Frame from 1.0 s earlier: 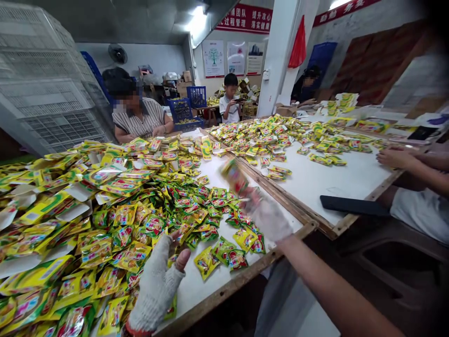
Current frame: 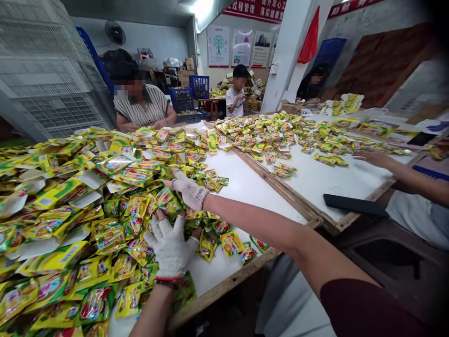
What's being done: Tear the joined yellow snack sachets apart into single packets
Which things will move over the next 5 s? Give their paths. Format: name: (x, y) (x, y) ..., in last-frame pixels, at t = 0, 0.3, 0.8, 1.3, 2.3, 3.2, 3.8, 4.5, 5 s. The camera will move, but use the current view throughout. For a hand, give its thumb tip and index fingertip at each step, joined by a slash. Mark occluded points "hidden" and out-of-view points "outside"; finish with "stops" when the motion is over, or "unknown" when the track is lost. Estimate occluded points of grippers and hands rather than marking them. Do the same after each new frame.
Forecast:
small bunch of yellow sachets: hidden hidden hidden hidden (230, 249) (236, 239) (219, 240) (221, 242) (216, 241)
yellow snack carton: hidden hidden hidden hidden hidden hidden hidden (107, 242) (194, 260)
left hand: (194, 229)/(181, 213) (157, 222)/(152, 219) (209, 245)/(198, 216) (205, 243)/(195, 221) (197, 256)/(193, 258) (217, 235)/(212, 226) (216, 249)/(215, 248) (88, 260)/(89, 249) (185, 272)/(186, 241)

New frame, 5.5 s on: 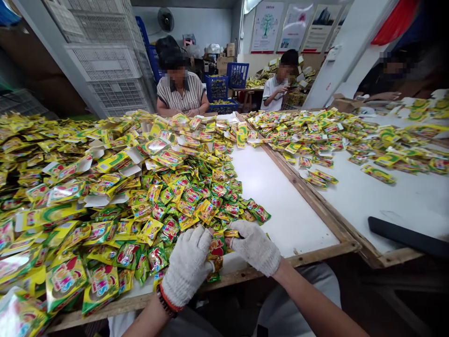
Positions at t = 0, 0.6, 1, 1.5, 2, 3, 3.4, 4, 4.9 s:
yellow snack carton: (216, 247) (216, 244) (222, 244) (343, 156) hidden hidden hidden hidden hidden
small bunch of yellow sachets: hidden hidden hidden hidden hidden (226, 242) (232, 239) (234, 240) (234, 233)
left hand: (201, 257)/(209, 231) (203, 256)/(208, 232) (224, 249)/(222, 236) (228, 217)/(232, 212) (230, 242)/(224, 229) (228, 246)/(222, 243) (111, 218)/(110, 210) (126, 186)/(126, 183) (174, 226)/(170, 216)
right hand: (229, 238)/(227, 233) (230, 246)/(226, 249) (228, 248)/(238, 257) (296, 199)/(291, 196) (250, 217)/(250, 210) (233, 236)/(232, 231) (231, 238)/(231, 228) (234, 238)/(233, 230) (235, 228)/(232, 217)

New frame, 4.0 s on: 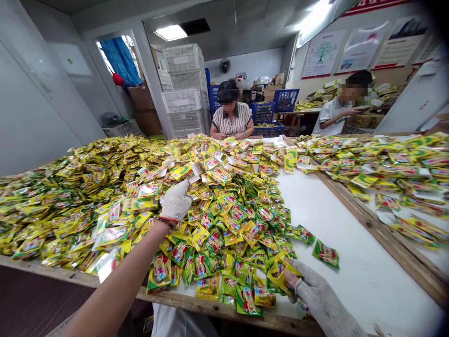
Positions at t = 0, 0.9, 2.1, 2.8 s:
small bunch of yellow sachets: (282, 274) (285, 265) (277, 255) hidden
yellow snack carton: hidden (227, 225) (260, 264) (268, 272)
left hand: (191, 193)/(190, 190) (221, 238)/(218, 227) (250, 270)/(258, 245) (250, 273)/(263, 250)
right hand: (284, 271)/(280, 261) (287, 260)/(281, 247) (281, 257)/(277, 249) (286, 269)/(280, 273)

